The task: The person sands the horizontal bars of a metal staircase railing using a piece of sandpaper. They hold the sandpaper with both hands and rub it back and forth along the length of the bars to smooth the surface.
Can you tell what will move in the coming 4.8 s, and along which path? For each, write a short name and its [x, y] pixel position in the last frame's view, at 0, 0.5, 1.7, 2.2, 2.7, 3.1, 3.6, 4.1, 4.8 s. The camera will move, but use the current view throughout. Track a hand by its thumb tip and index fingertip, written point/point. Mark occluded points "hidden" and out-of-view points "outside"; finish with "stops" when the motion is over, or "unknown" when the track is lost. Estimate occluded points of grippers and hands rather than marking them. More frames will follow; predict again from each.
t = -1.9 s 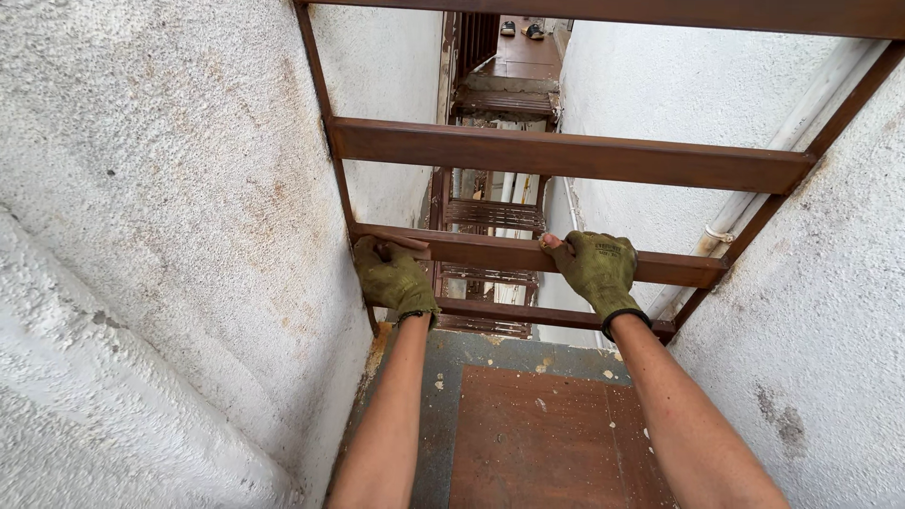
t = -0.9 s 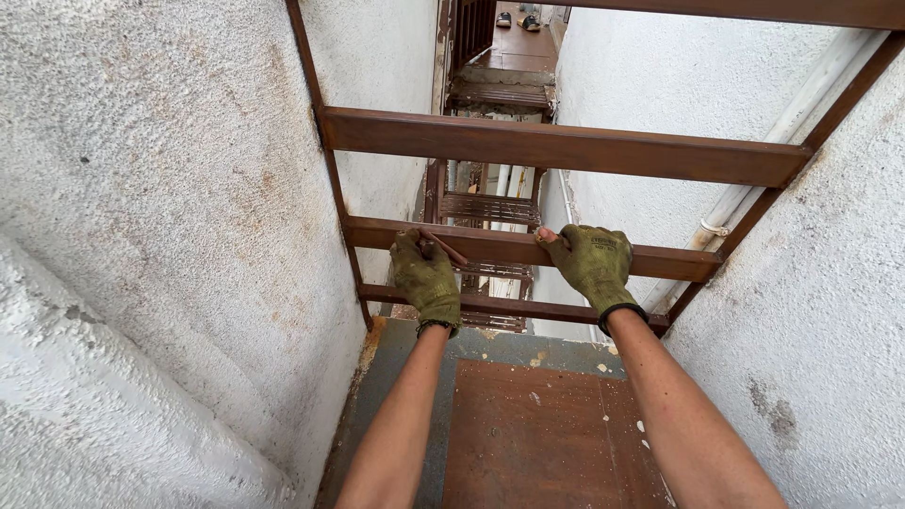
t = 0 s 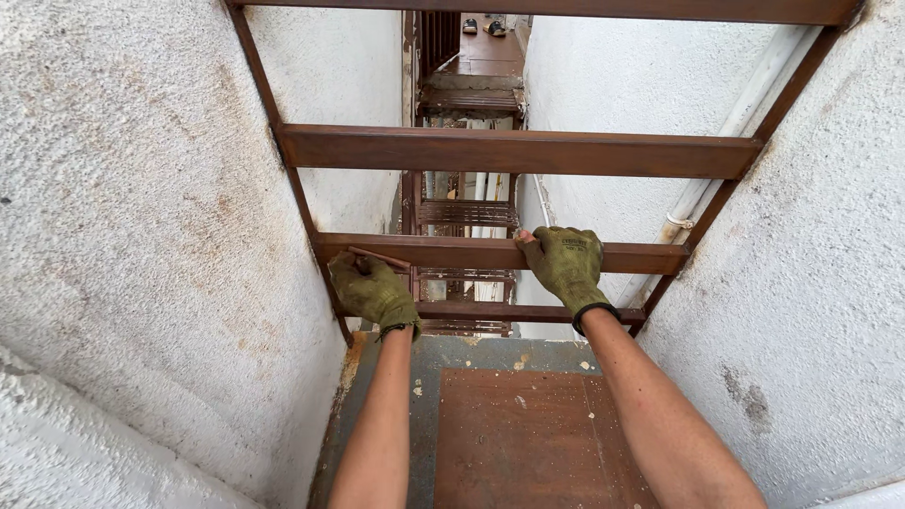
folded reddish-brown sandpaper: [379, 259] [351, 258] [446, 240] [377, 258] [356, 257] [455, 250] [382, 257] [364, 259] [355, 246]
left hand: [362, 252]/[359, 257] [341, 248]/[335, 250] [447, 252]/[442, 250] [358, 240]/[360, 252] [345, 241]/[341, 254] [446, 248]/[430, 239] [357, 242]/[370, 249] [343, 243]/[347, 255] [341, 224]/[336, 234]
right hand: [519, 231]/[538, 258] [522, 233]/[537, 259] [534, 245]/[549, 249] [601, 272]/[623, 237] [597, 276]/[619, 239] [596, 276]/[620, 238] [599, 270]/[622, 233] [596, 276]/[619, 238] [595, 275]/[620, 241]

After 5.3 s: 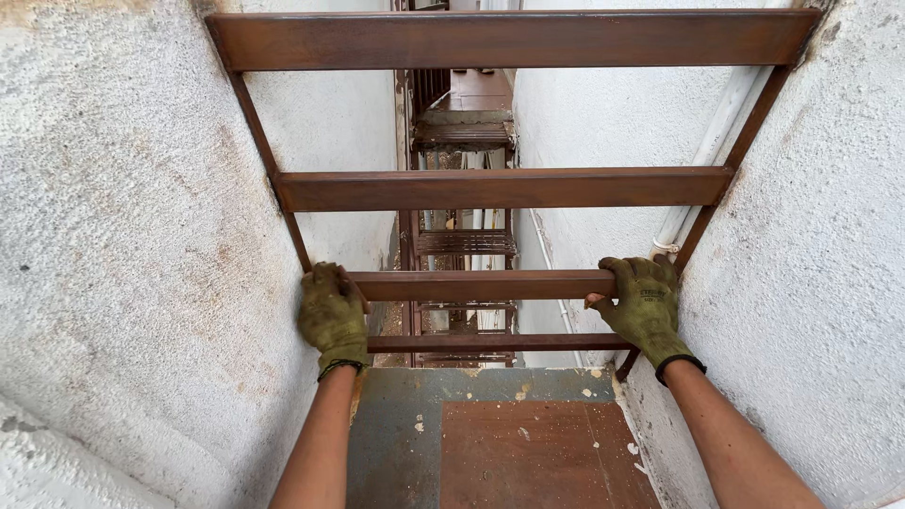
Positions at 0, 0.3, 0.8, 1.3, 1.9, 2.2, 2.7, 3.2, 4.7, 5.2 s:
folded reddish-brown sandpaper: [353, 288] [350, 285] [351, 290] [392, 294] [379, 289] [356, 289] [417, 292] [441, 288] [397, 288] [380, 286]
left hand: [352, 272]/[339, 277] [339, 269]/[319, 273] [340, 277]/[340, 281] [383, 283]/[362, 285] [360, 280]/[357, 290] [336, 280]/[341, 285] [385, 281]/[380, 287] [412, 275]/[405, 281] [370, 277]/[360, 278] [356, 273]/[361, 280]

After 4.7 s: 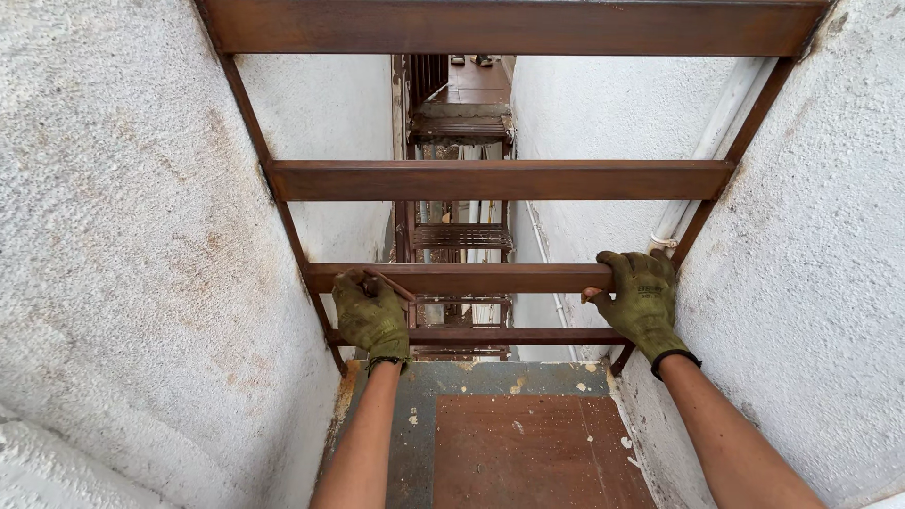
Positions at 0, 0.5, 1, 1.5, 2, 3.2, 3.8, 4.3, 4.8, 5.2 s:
folded reddish-brown sandpaper: [392, 284] [375, 283] [344, 283] [402, 292] [354, 292] [342, 288] [368, 287] [361, 280] [344, 286] [351, 287]
left hand: [364, 273]/[354, 274] [350, 269]/[356, 276] [326, 270]/[330, 276] [386, 278]/[375, 282] [333, 279]/[347, 288] [324, 279]/[315, 276] [340, 276]/[354, 286] [347, 288]/[356, 281] [337, 299]/[340, 299] [326, 299]/[323, 299]

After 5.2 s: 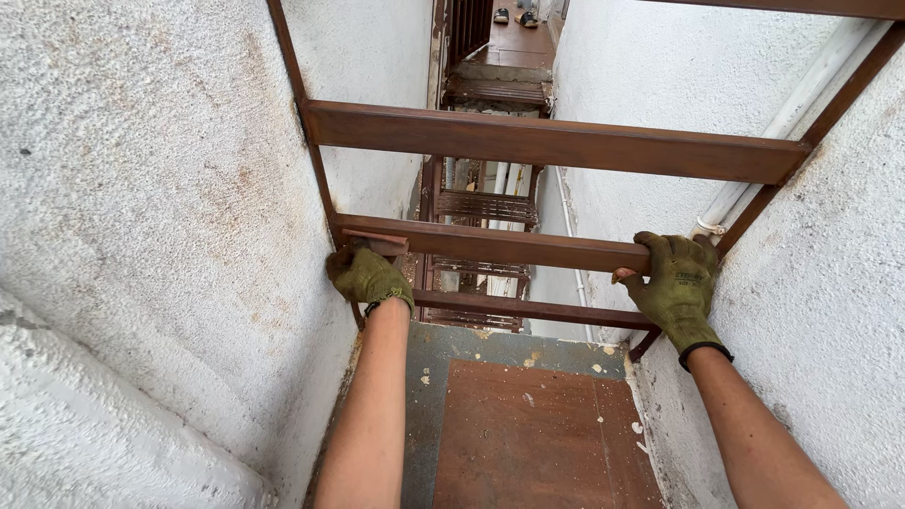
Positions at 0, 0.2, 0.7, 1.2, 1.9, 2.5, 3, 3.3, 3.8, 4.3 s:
folded reddish-brown sandpaper: [378, 240] [374, 237] [363, 241] [367, 239] [367, 238] [369, 228] [361, 231] [368, 222] [372, 225] [365, 232]
left hand: [352, 249]/[349, 249] [340, 249]/[344, 245] [344, 259]/[356, 251] [354, 245]/[363, 235] [346, 244]/[348, 238] [368, 233]/[371, 244] [383, 238]/[368, 252] [384, 238]/[369, 250] [376, 247]/[367, 252] [378, 252]/[371, 259]

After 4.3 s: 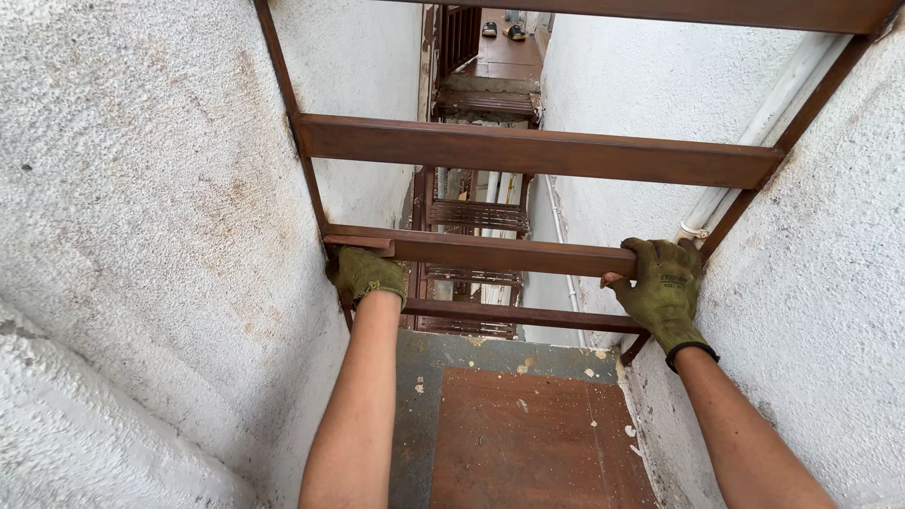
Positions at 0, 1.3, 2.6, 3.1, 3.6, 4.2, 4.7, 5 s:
folded reddish-brown sandpaper: [361, 243] [692, 276] [607, 320] [605, 319] [606, 322] [626, 322] [584, 319] [629, 324]
left hand: [374, 262]/[367, 270] [497, 270]/[497, 235] [500, 282]/[490, 253] [501, 282]/[489, 252] [500, 281]/[491, 253] [499, 283]/[488, 254] [492, 282]/[484, 254] [493, 279]/[487, 248]
right hand: [600, 280]/[629, 246] [678, 280]/[712, 258] [603, 324]/[611, 308] [603, 325]/[610, 309] [600, 324]/[611, 311] [628, 323]/[632, 310] [592, 326]/[591, 314] [631, 330]/[635, 317]

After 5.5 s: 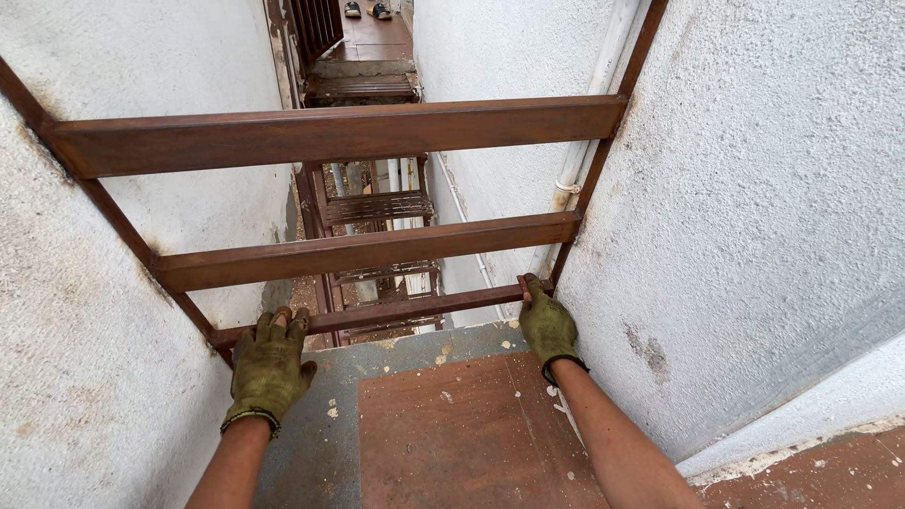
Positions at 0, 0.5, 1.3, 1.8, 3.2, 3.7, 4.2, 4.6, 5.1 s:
folded reddish-brown sandpaper: [525, 288] [501, 288] [506, 284] [498, 283] [513, 288] [514, 288] [521, 285] [465, 298] [421, 292]
left hand: [319, 366]/[304, 310] [330, 381]/[298, 309] [329, 385]/[293, 307] [329, 384]/[292, 308] [330, 384]/[295, 307] [333, 383]/[296, 306] [333, 380]/[296, 307] [334, 382]/[294, 308] [337, 375]/[296, 305]
right hand: [527, 292]/[529, 276] [502, 300]/[509, 284] [498, 288]/[504, 276] [500, 287]/[501, 273] [513, 291]/[520, 276] [511, 292]/[519, 278] [518, 289]/[520, 275] [472, 300]/[475, 287] [430, 297]/[433, 288]

